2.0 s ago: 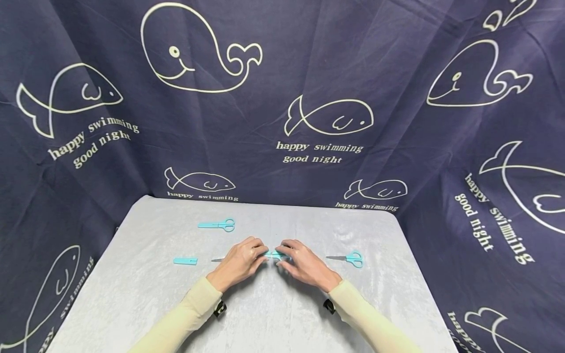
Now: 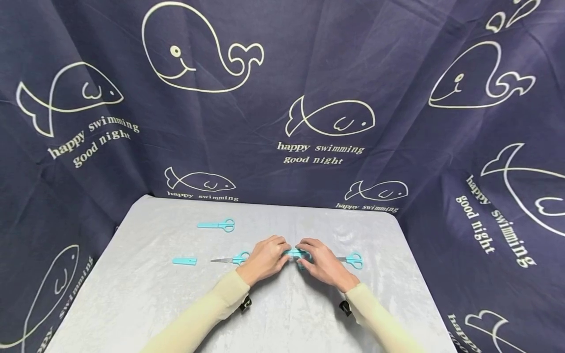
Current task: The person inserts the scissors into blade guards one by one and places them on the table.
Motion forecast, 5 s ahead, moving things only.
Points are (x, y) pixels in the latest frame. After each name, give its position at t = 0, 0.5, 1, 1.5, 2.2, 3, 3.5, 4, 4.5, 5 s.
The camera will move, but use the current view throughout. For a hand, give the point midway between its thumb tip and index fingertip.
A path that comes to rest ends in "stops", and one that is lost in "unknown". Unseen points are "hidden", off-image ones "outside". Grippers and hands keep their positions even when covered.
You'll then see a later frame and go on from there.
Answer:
turquoise scissors with blade guard: (296, 253) (309, 245) (319, 238) (329, 231) (340, 231) (342, 233) (339, 235) stops
left hand: (296, 254) (309, 246) (321, 239) (329, 234) (339, 234) (341, 236) (339, 236) (335, 233) (316, 233) (293, 247)
right hand: (302, 254) (315, 246) (327, 239) (335, 233) (346, 233) (347, 235) (346, 235) (346, 234) (347, 235) (341, 239)

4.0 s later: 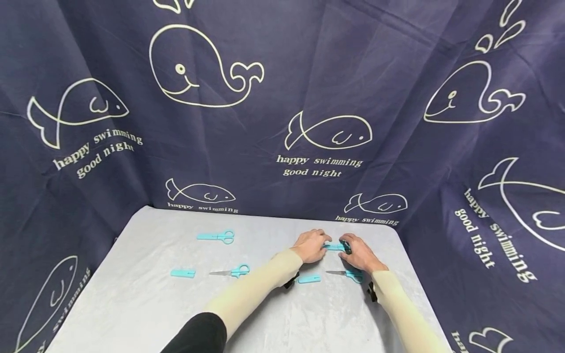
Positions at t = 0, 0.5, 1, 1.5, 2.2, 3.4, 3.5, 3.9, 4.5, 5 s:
left hand: (335, 245) (315, 244) (292, 258) (257, 270) (210, 275) (192, 267) (193, 269) (191, 272) (189, 276) (190, 277)
right hand: (346, 246) (347, 247) (341, 250) (322, 260) (287, 266) (252, 266) (250, 267) (244, 273) stops

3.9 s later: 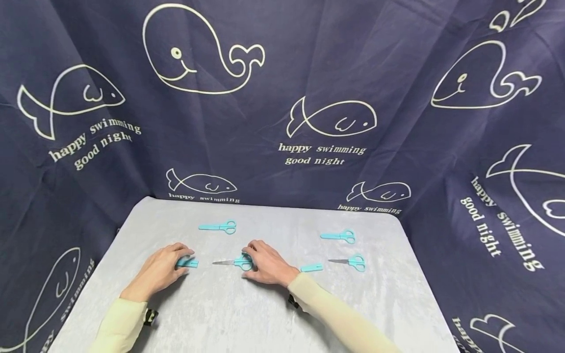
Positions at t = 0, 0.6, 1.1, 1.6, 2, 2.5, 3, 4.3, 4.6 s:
turquoise-handled scissors: (234, 263) (237, 263) (236, 264) (236, 267) (238, 268) (241, 269) (243, 268) (255, 269) (257, 269)
right hand: (247, 264) (247, 265) (246, 266) (245, 268) (246, 269) (248, 271) (251, 269) (261, 269) (266, 270)

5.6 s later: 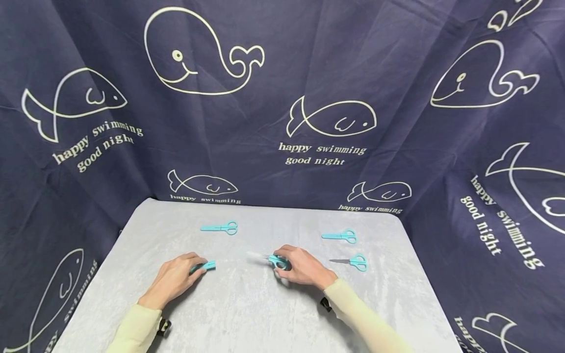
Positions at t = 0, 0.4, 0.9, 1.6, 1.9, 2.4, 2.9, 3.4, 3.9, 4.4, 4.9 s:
turquoise-handled scissors: (269, 259) (275, 257) (280, 255) (284, 254) (281, 254) (277, 255) stops
turquoise blade guard: (205, 266) (211, 264) (220, 257) (233, 252) (236, 251) (239, 252) stops
left hand: (210, 268) (217, 265) (226, 259) (238, 253) (242, 253) (244, 254) stops
right hand: (280, 265) (286, 263) (291, 260) (293, 260) (291, 260) (288, 260) stops

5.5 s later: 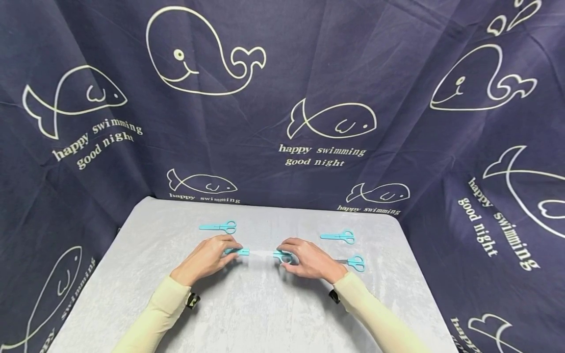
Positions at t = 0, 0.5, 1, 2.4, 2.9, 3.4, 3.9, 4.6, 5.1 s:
turquoise blade guard: (238, 252) (239, 253) (241, 254) (245, 255) (246, 255) stops
left hand: (244, 254) (245, 256) (247, 257) (251, 257) stops

